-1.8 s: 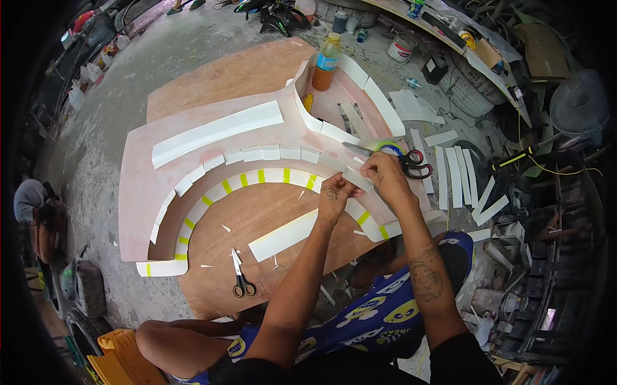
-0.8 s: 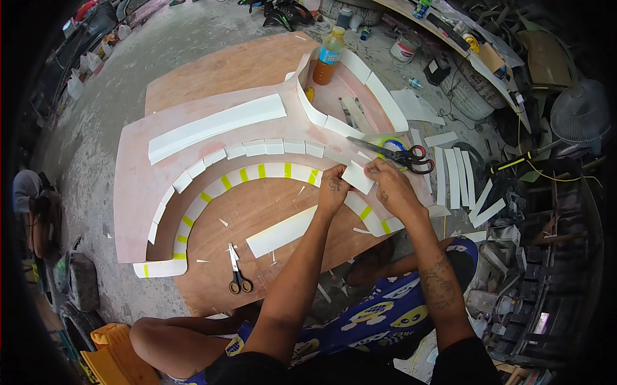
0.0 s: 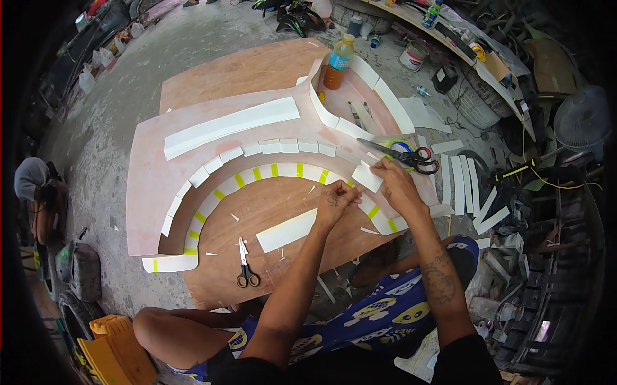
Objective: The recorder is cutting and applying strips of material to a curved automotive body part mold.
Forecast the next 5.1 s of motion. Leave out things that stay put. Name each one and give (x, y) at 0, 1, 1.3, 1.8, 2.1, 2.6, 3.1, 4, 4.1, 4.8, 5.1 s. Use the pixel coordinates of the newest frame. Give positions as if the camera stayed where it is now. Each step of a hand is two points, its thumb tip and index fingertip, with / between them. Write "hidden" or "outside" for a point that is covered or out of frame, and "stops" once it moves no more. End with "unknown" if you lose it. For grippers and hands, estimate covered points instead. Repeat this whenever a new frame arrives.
small black-handled scissors: (245, 267) (245, 267) (245, 267) (245, 267) (245, 267) (245, 267) (244, 248) (222, 266) (229, 261) (196, 263) (192, 294)
wide white strip: (288, 231) (288, 231) (288, 231) (288, 231) (288, 231) (288, 231) (294, 228) (278, 231) (280, 239) (249, 253) (240, 254)
small white rectangular piece: (367, 176) (372, 178) (373, 178) (375, 175) (366, 184) (359, 189) stops
left hand: (357, 188)/(355, 192) (366, 170)/(348, 183) (370, 171)/(357, 183) (375, 173)/(361, 185) (366, 177)/(354, 191) (249, 233)/(240, 233) (249, 252)/(240, 245) (226, 265)/(225, 259) (225, 263)/(224, 256) (218, 268)/(209, 262) (217, 297)/(208, 285)
right hand: (385, 182)/(373, 167) (427, 169)/(429, 168) (409, 180)/(425, 178) (408, 187)/(429, 183) (408, 193)/(428, 187) (397, 176)/(404, 172) (295, 230)/(288, 213) (276, 226)/(280, 215) (276, 231)/(279, 220) (236, 232)/(236, 223) (230, 234)/(227, 220)

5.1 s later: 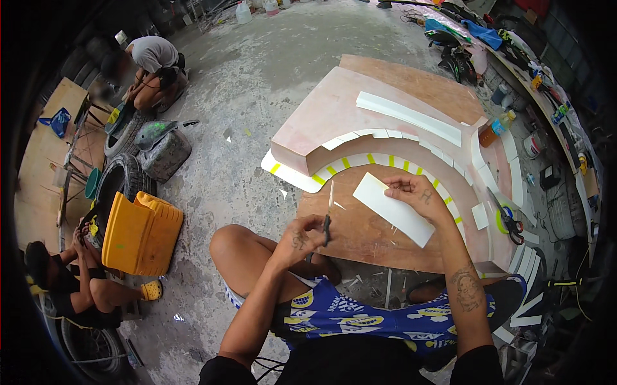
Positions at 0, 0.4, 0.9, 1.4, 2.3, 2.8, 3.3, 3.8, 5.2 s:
small black-handled scissors: (328, 218) (350, 229) (354, 229) stops
wide white strip: (393, 210) (386, 212) (382, 217) (382, 217) (382, 218) stops
left hand: (334, 236)/(329, 223) (352, 249)/(346, 231) (353, 249)/(350, 234) (354, 250)/(350, 235) (355, 249)/(350, 236) (358, 250)/(352, 233) (354, 251)/(353, 234) stops
right hand: (387, 193)/(386, 183) (380, 200)/(380, 185) (376, 205)/(377, 191) (378, 207)/(378, 200) (377, 208)/(376, 201) (377, 208)/(376, 201) (379, 210)/(378, 202) (376, 210)/(375, 201) (374, 211)/(372, 203)

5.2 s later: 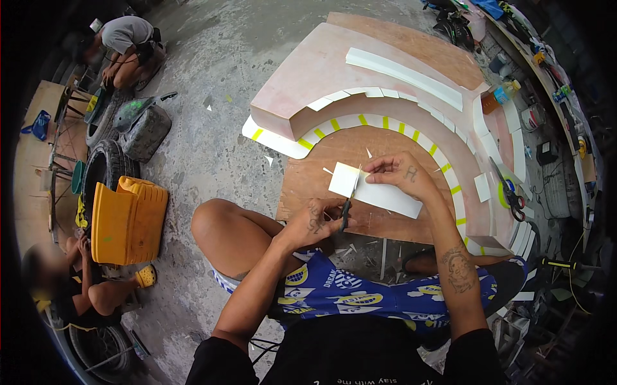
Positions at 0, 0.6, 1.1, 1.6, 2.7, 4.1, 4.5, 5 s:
small black-handled scissors: (349, 200) (348, 201) (342, 202) (299, 184) (306, 199) stops
wide white strip: (377, 192) (381, 196) (373, 192) (404, 193) stops
small white square piece: hidden (334, 197) (334, 197) (334, 197) (290, 130) (384, 247) (399, 244) (400, 244)
left hand: (348, 224)/(346, 210) (344, 221)/(348, 210) (343, 217)/(339, 210) (302, 193)/(292, 186) (302, 134)/(306, 137) (370, 230)/(375, 228) (382, 239)/(383, 234) (381, 241)/(387, 235)
right hand: (369, 179)/(366, 169) (367, 176)/(364, 165) (349, 149)/(354, 171) (363, 187)/(364, 178) (323, 126)/(320, 122) (382, 249)/(379, 250) (388, 245)/(385, 244) (387, 245)/(384, 243)

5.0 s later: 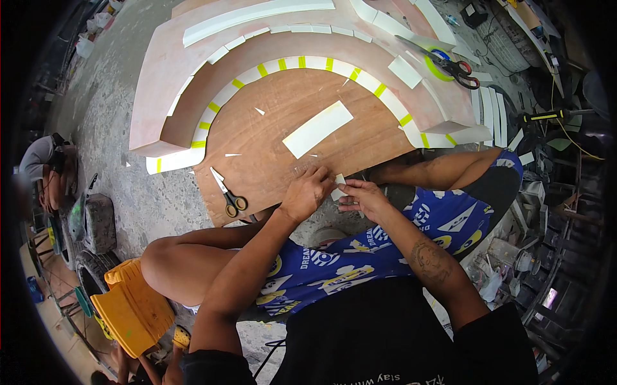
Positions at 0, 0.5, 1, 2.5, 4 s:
small white square piece: (338, 188) (339, 187) (339, 188) (335, 184) (213, 129)
left hand: (330, 188)/(333, 178) (330, 189)/(332, 181) (328, 192)/(330, 182) (326, 183)/(323, 177) (207, 132)/(207, 128)
right hand: (341, 186)/(339, 185) (342, 184)/(339, 184) (339, 176)/(338, 187) (341, 184)/(342, 181) (212, 118)/(211, 114)

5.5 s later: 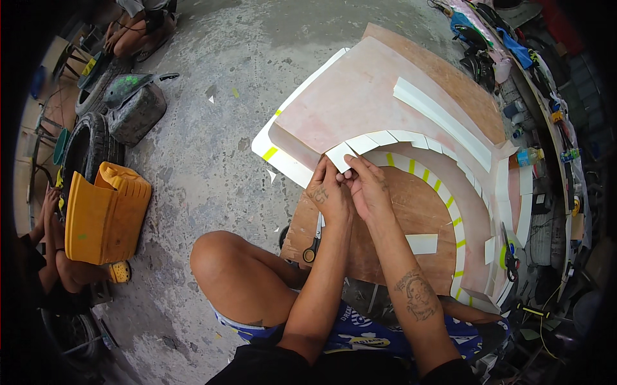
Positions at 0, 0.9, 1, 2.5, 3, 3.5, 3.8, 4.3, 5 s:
left hand: (329, 157)/(332, 150) (325, 159)/(329, 153) (325, 159)/(329, 153) (324, 158)/(330, 153) (324, 159)/(331, 153) (324, 158)/(330, 153) (325, 158)/(331, 153) (325, 158)/(330, 155) (300, 161)/(287, 161)

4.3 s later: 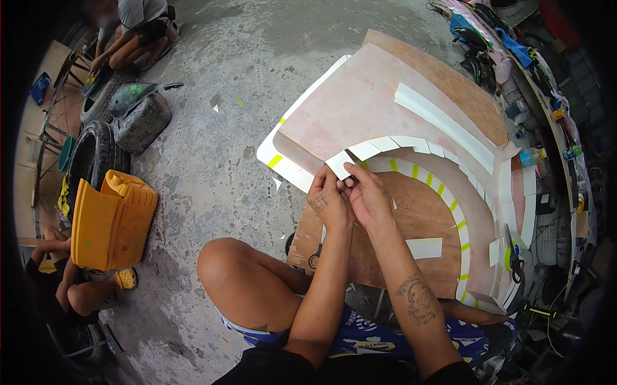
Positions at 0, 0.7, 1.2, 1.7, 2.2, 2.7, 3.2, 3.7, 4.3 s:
left hand: (329, 165)/(333, 162) (304, 168)/(292, 168) (323, 168)/(282, 120) (335, 161)/(282, 124) (334, 162)/(285, 125) (326, 163)/(286, 124) (341, 158)/(287, 123) (338, 157)/(287, 122) (335, 159)/(287, 122)
right hand: (348, 164)/(347, 163) (347, 160)/(349, 162) (341, 152)/(340, 157) (344, 150)/(339, 154) (342, 148)/(339, 151) (344, 148)/(344, 148) (353, 173)/(348, 165) (356, 160)/(352, 161) (356, 157)/(354, 161)

